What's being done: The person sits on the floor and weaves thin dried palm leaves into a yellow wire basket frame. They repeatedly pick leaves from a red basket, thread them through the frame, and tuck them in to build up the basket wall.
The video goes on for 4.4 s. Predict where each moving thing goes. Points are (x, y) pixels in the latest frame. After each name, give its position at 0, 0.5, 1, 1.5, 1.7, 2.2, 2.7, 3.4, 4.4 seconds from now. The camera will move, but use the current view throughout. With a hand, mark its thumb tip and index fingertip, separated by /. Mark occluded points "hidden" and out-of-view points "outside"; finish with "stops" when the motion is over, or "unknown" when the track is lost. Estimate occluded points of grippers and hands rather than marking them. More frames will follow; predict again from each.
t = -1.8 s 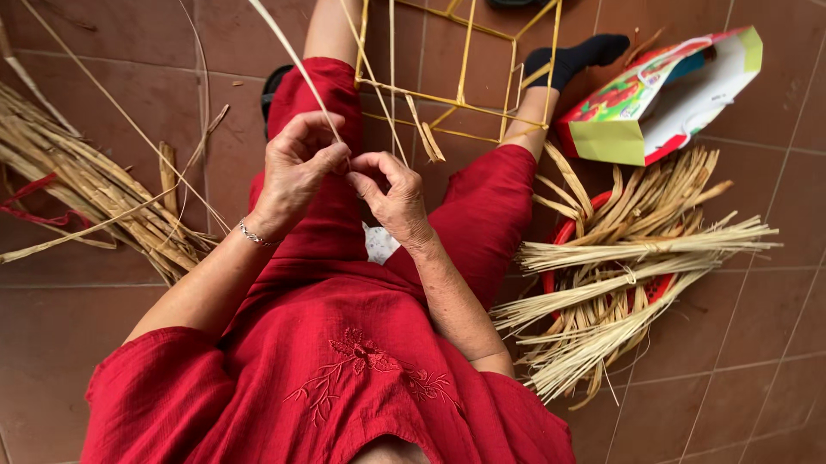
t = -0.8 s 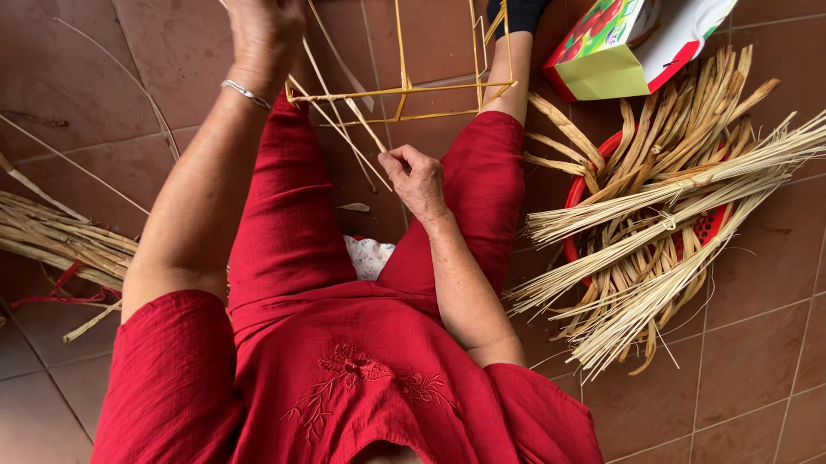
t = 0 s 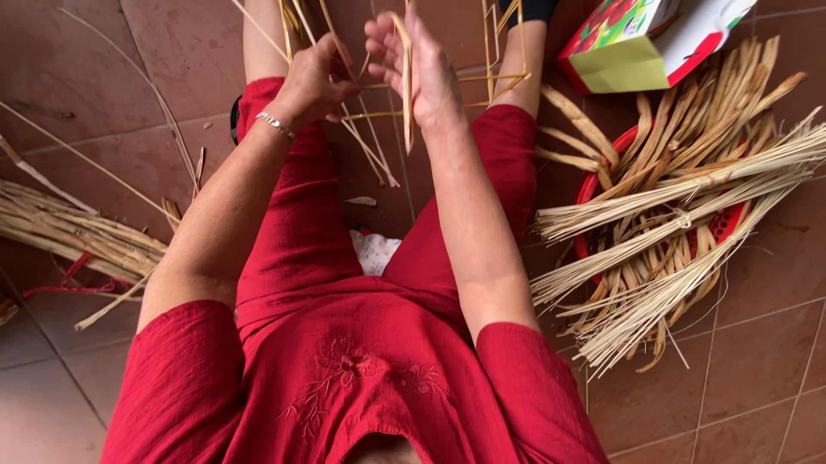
yellow wire basket frame: (400, 39) (404, 33) (400, 19) (404, 24) (404, 22) (405, 15) (403, 17) (400, 12) (403, 22)
tan dried leaf: (407, 71) (366, 12) (386, 5) (366, 96) (377, 115) (446, 38) (417, 20) (421, 94) (384, 101)
thin pale palm strip: (330, 28) (324, 12) (369, 9) (336, 4) (338, 2) outside outside outside (318, 45)
left hand: (360, 80)/(343, 62) (356, 79)/(355, 71) (353, 86)/(355, 83) (350, 76)/(350, 75) (354, 71)/(354, 72) (363, 89)/(362, 75) (361, 91)/(364, 87) (364, 84)/(356, 55) (317, 58)/(307, 43)
right hand: (418, 12)/(379, 18) (362, 113)/(364, 103) (357, 115)/(371, 111) (375, 105)/(381, 105) (376, 113)/(388, 115) (380, 50)/(391, 41) (372, 108)/(378, 93) (421, 50)/(402, 63) (389, 115)/(402, 122)

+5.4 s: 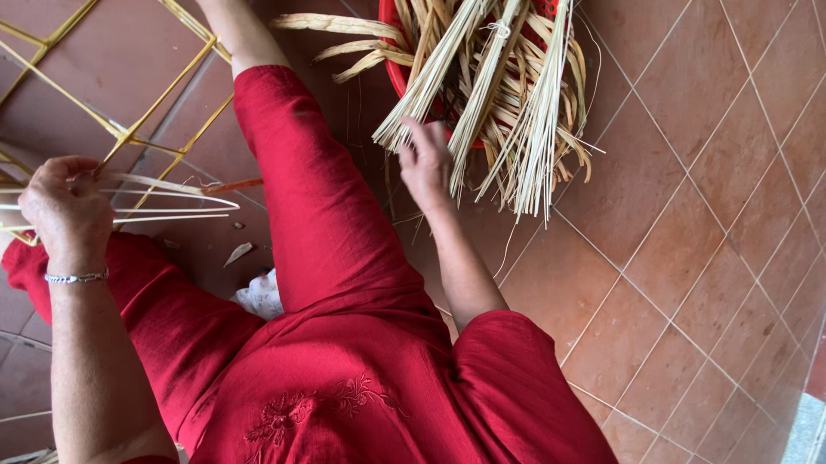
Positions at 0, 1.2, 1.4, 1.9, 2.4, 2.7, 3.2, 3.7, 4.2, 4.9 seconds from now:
yellow wire basket frame: (90, 110) (85, 84) stops
tan dried leaf: (174, 187) (174, 187) (174, 187) (174, 187) (174, 187) (174, 187) (174, 187) (174, 187) (174, 187) (150, 147)
thin pale palm strip: hidden (400, 113) (403, 118) (405, 128) (350, 156) (307, 180) (304, 192) (295, 153) (176, 138) outside
tied bundle of pale palm strips: (458, 32) (458, 32) (458, 32) (468, 7) (463, 2) outside outside stops
left hand: (82, 192)/(92, 181) (363, 140)/(365, 133) (354, 121)/(371, 135) (352, 185)/(358, 183) (243, 280)/(257, 283) (187, 323)/(203, 321) (189, 331)/(200, 322) (211, 284)/(225, 271) outside outside
right hand: (398, 143)/(401, 123) (388, 147)/(381, 130) (395, 135)/(392, 123) (419, 84)/(428, 82) (414, 93)/(435, 66) (423, 71)/(442, 50) (347, 135)/(343, 139) (350, 88)/(348, 91) (534, 77)/(547, 62) (175, 146)/(180, 142)

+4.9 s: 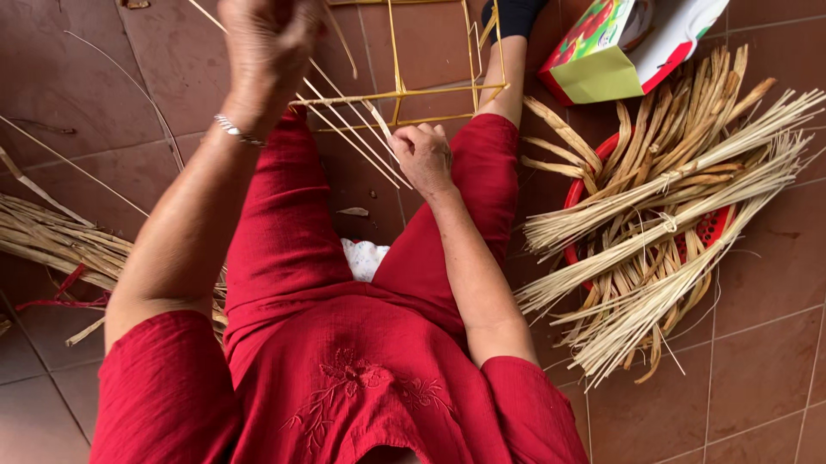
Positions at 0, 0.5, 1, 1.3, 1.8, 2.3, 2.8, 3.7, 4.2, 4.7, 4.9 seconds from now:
yellow wire basket frame: (394, 45) (390, 31) (393, 42) (391, 54) (389, 45) (390, 36) (386, 25) (384, 23) (386, 18) (383, 21) (389, 38)
tan dried leaf: (383, 125) (379, 104) (389, 43) (369, 88) (372, 141) (392, 126) (425, 88) (380, 96) (406, 48) (380, 97) (388, 101)
thin pale palm strip: (338, 32) (335, 11) (334, 24) (343, 40) (343, 29) (340, 16) (343, 8) (359, 2) outside (375, 6) (342, 1)
left hand: outside/(316, 8) (350, 57)/(344, 53) (365, 91)/(353, 68) (359, 88)/(355, 72) (359, 95)/(350, 89) (363, 76)/(361, 77) (370, 93)/(363, 72) (366, 102)/(368, 84) (368, 87)/(373, 73) (376, 97)/(373, 96) (353, 88)/(345, 53)
right hand: (396, 135)/(400, 135) (388, 113)/(395, 129) (402, 12)/(373, 30) (379, 105)/(379, 106) (358, 121)/(380, 116) (372, 112)/(377, 116) (392, 82)/(401, 81) (386, 107)/(392, 101) (385, 34)/(388, 26) (379, 104)/(387, 101) (389, 110)/(399, 114)

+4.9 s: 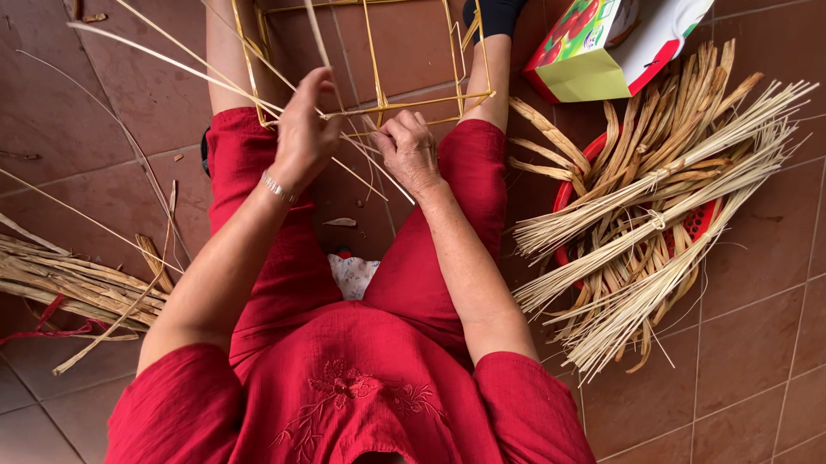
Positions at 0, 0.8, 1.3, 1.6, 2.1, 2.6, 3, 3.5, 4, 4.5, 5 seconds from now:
yellow wire basket frame: (372, 54) (372, 54) (372, 54) (372, 54) (378, 92) (348, 83) (363, 93) (385, 97) stops
tan dried leaf: (374, 126) (373, 131) (369, 145) (370, 146) (370, 164) (417, 213) stops
thin pale palm strip: (320, 45) (344, 87) stops
thin pale palm strip: hidden hidden hidden hidden hidden hidden hidden (546, 248) (581, 231) (374, 133) (311, 68)
tied bundle of pale palm strips: (656, 178) (656, 178) (656, 178) (656, 178) (656, 178) (656, 178) (617, 209) (639, 224) (652, 210) (662, 236) (667, 224)
left hand: (336, 117)/(327, 81) (339, 151)/(329, 153) (336, 166)/(322, 166) (339, 166)/(318, 160) (351, 128)/(363, 119) (312, 127)/(323, 125) (318, 133)/(325, 126) (493, 251)/(500, 239) (502, 261)/(502, 253) (289, 235)/(284, 234) (332, 84)/(322, 77)
right hand: (376, 134)/(386, 137) (368, 153)/(367, 153) (357, 164)/(362, 166) (361, 162)/(366, 163) (379, 166)/(378, 165) (518, 224)/(519, 223) (564, 226)/(586, 241) (585, 248)/(587, 241) (590, 247)/(593, 235) (607, 234)/(611, 245) (446, 179)/(449, 174)

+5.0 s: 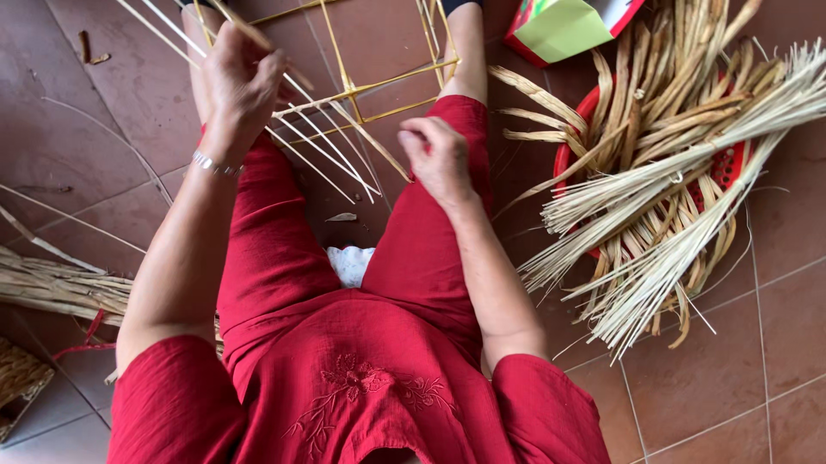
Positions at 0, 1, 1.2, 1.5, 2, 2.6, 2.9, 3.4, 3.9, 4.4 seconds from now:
tan dried leaf: (377, 144) (345, 103) (350, 109) (357, 112) (364, 76) (322, 48) (337, 104) (353, 103) (345, 60) (352, 15)
thin pale palm strip: (252, 36) (313, 37) (312, 32) (295, 30) (300, 39) (305, 50) (320, 49) (307, 36) (316, 20) (331, 36)
left hand: (277, 50)/(264, 43) (333, 77)/(323, 73) (318, 48)/(314, 46) (314, 56)/(308, 53) (326, 73)/(311, 64) (328, 87)/(334, 81) (328, 90)/(335, 87) (329, 101)/(332, 74) (340, 90)/(333, 64) (337, 89)/(342, 86)
right hand: (409, 132)/(410, 126) (342, 113)/(347, 118) (359, 130)/(363, 130) (368, 138)/(376, 131) (357, 47)/(344, 56) (341, 113)/(345, 107) (331, 117)/(356, 116) (350, 112)/(358, 110) (346, 49)/(352, 42) (360, 51)/(363, 46)

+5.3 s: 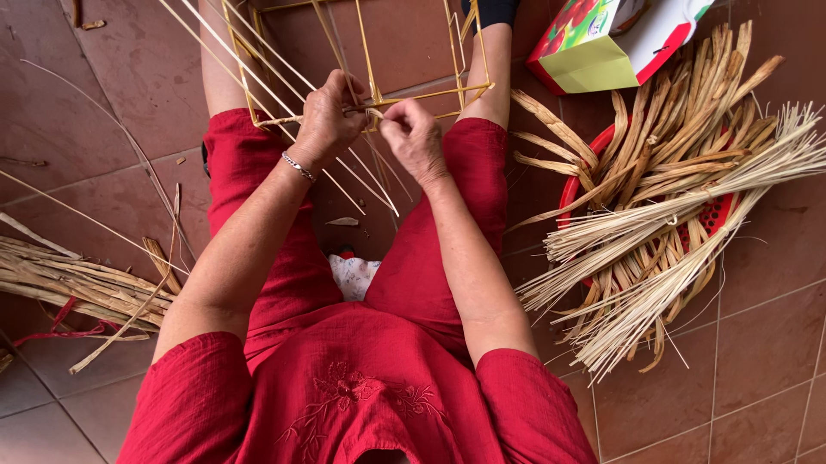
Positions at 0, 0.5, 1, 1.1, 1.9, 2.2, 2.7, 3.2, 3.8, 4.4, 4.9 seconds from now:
yellow wire basket frame: (364, 52) (362, 49) (365, 54) (365, 53) (363, 52) (365, 60) (366, 55) (360, 62) (357, 58) (348, 73) (368, 88)
tan dried leaf: (374, 115) (369, 95) (372, 120) (378, 123) (404, 83) (392, 114) (392, 98) (371, 107) (346, 119) (347, 123) (376, 147)
thin pale palm strip: (330, 41) (331, 41) (332, 40) (327, 42) (318, 49) (318, 52) (319, 50) (305, 47) (277, 78) (318, 147) (350, 173)
tied bundle of pale palm strips: (674, 206) (674, 206) (674, 206) (674, 206) (674, 206) (674, 206) (674, 206) (674, 206) (674, 206) (674, 206) (625, 233)
left hand: (370, 112)/(356, 89) (367, 109)/(365, 100) (365, 112)/(360, 89) (363, 111)/(355, 84) (366, 107)/(377, 93) (372, 113)/(383, 106) (371, 111)/(378, 95) (377, 117)/(377, 112) (343, 115)/(344, 115) (335, 109)/(347, 104) (372, 122)/(386, 117)
right hand: (388, 119)/(391, 115) (359, 60)/(361, 29) (375, 134)/(389, 120) (376, 135)/(389, 120) (401, 78)/(410, 64) (395, 135)/(404, 116) (397, 85)/(406, 88) (392, 124)/(391, 119) (348, 116)/(339, 130) (559, 252)/(561, 254) (583, 217)/(590, 231)

